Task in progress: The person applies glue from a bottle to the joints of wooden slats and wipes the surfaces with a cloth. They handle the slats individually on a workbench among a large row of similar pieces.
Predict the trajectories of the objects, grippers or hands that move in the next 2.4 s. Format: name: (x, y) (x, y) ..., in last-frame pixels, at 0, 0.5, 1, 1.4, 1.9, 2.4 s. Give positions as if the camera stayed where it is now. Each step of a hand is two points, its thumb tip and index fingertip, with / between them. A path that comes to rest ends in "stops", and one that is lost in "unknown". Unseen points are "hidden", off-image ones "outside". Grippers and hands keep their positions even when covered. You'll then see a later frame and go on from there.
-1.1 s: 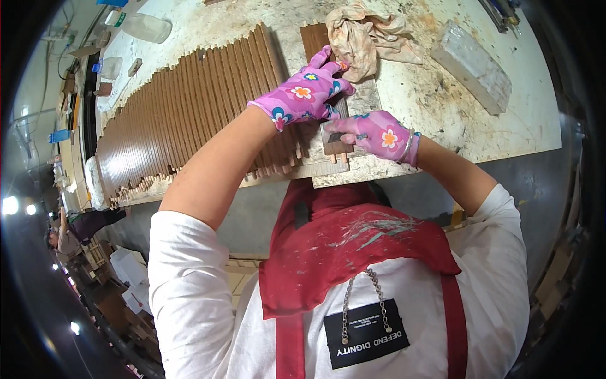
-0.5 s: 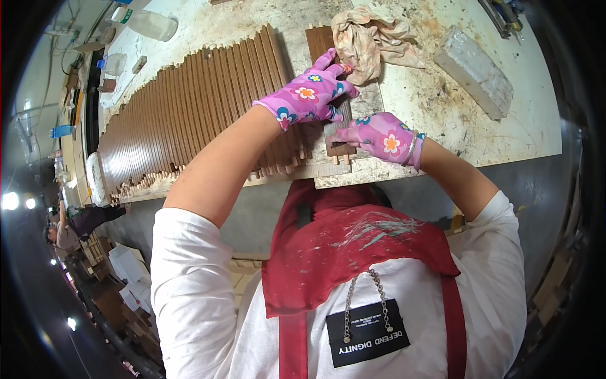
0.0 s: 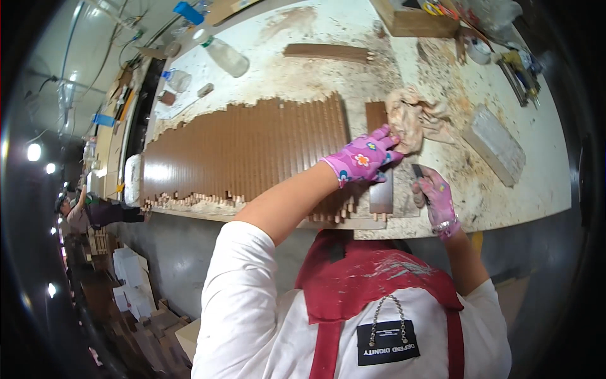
clear plastic bottle with green label: (225, 56) (225, 56) (229, 51) (225, 54) (191, 151) (349, 258)
stained beige cloth: (414, 117) (414, 117) (414, 117) (443, 92) (437, 94) (437, 94)
small dark flat scraper: (419, 174) (425, 178) (451, 141) (438, 146) (421, 151) (405, 157)
left hand: (385, 175)/(401, 154) (208, 68)/(198, 60) (235, 47)/(222, 45) (229, 49)/(220, 44) (176, 142)/(172, 114) (359, 272)/(339, 238)
right hand: (420, 182)/(418, 168) (421, 196)/(419, 177) (416, 152)/(441, 139) (449, 88)/(461, 79) (419, 135)/(411, 105) (411, 173)/(403, 152)

